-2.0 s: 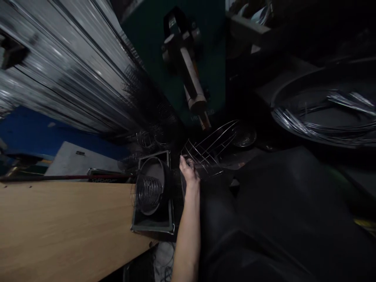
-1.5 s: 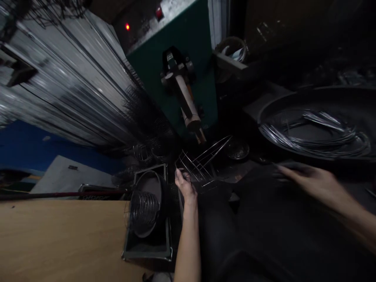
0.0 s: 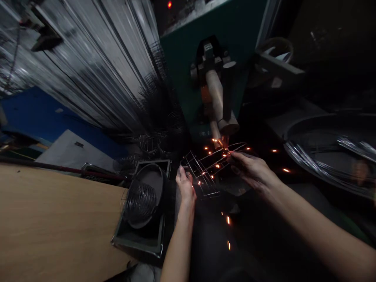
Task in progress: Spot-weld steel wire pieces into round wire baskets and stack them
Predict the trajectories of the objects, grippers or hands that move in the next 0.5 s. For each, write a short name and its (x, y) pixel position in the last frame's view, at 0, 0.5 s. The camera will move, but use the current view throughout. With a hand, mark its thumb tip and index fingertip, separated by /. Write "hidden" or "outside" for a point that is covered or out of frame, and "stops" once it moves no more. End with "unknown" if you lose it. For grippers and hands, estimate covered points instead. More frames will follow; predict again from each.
right hand: (231, 154)/(234, 153) (248, 164)/(247, 161)

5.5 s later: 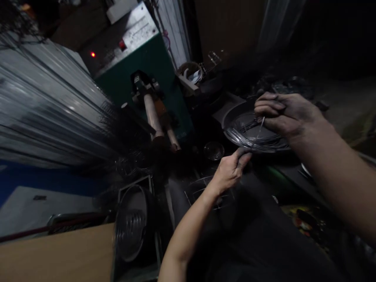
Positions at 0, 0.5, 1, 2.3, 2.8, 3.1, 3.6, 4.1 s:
round wire basket: (207, 194) (207, 194) (200, 187) (179, 163) (183, 168) stops
curved steel wire piece: (260, 128) (197, 163) (189, 161) (180, 152) hidden hidden hidden hidden
left hand: (249, 154)/(253, 151) (186, 145)/(192, 142) (198, 191)/(179, 174) (178, 167)/(159, 152) unknown
right hand: (264, 100)/(270, 99) (197, 175)/(203, 176) (184, 161)/(185, 161) (169, 146)/(174, 143) (166, 143)/(167, 144) (222, 129)/(222, 129) (261, 135)/(261, 134) unknown

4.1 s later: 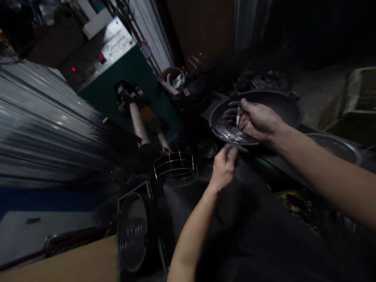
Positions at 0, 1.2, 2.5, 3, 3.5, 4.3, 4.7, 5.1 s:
round wire basket: (175, 169) (173, 171) (175, 169) (171, 168) (172, 166) (169, 169) (176, 168) (214, 211)
curved steel wire piece: (237, 122) (166, 161) (172, 142) (170, 142) (169, 142) (168, 142) (175, 140) hidden
left hand: (231, 142)/(240, 146) (163, 172)/(145, 163) (173, 174)/(158, 161) (170, 169)/(152, 157) (169, 168)/(153, 157) (170, 170)/(152, 156) (182, 178)/(177, 162) (188, 195)/(168, 177)

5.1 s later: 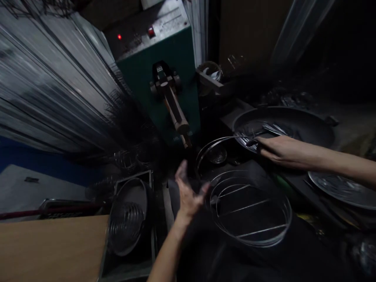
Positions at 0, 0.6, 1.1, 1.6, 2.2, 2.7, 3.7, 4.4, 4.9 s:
round wire basket: (250, 208) (229, 203) (224, 201) (219, 204) (221, 201) (205, 171) (193, 154) (192, 155) (190, 156)
curved steel wire piece: (219, 141) (212, 165) (215, 165) (222, 163) (215, 163) (205, 138) (193, 141) stops
left hand: (214, 188)/(198, 164) (216, 160)/(212, 156) (214, 161)/(213, 158) (213, 162)/(218, 161) (217, 216)/(210, 193) (205, 176)/(196, 163) (194, 160)/(181, 149) (192, 158)/(181, 148) (189, 161)/(176, 152)
right hand: (257, 148)/(253, 151) (207, 154)/(201, 153) (212, 154)/(209, 148) (223, 209)/(218, 209) (208, 184)/(211, 181) (196, 150)/(202, 148) (186, 136)/(192, 135) (187, 131)/(194, 134) (184, 135)/(193, 135)

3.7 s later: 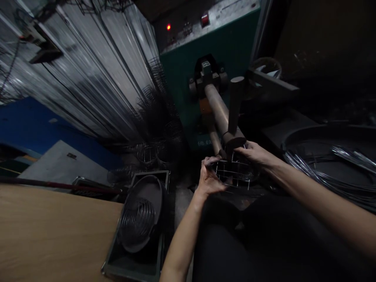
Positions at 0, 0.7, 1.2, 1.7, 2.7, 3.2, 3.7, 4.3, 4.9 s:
round wire basket: (236, 172) (235, 174) (233, 174) (230, 174) (236, 183) (304, 252) outside outside outside
left hand: (231, 178)/(218, 161) (227, 174)/(218, 159) (223, 177)/(209, 163) (218, 172)/(203, 159) (219, 182)/(220, 171) (250, 199)/(248, 207) (241, 204)/(241, 201) (224, 177)/(227, 172) (217, 165)/(220, 161)
right hand: (227, 146)/(234, 146) (228, 140)/(237, 144) (225, 144)/(235, 146) (219, 142)/(227, 144) (239, 168)/(239, 173) (343, 212)/(301, 187) (292, 215)/(271, 197) (259, 179)/(240, 168) (242, 163)/(232, 156)

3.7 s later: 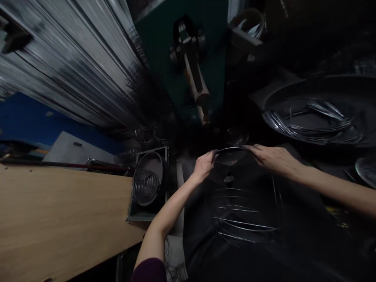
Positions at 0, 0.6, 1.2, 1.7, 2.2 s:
round wire basket: (244, 210) (242, 206) (236, 191) (236, 187) (231, 188)
left hand: (217, 154)/(219, 153) (205, 136)/(208, 133) (198, 128)/(202, 125) (200, 127)/(201, 127) (197, 128)/(198, 128)
right hand: (253, 154)/(241, 146) (231, 133)/(218, 128) (219, 123)/(212, 120) (219, 122)/(215, 120) (215, 121)/(216, 123)

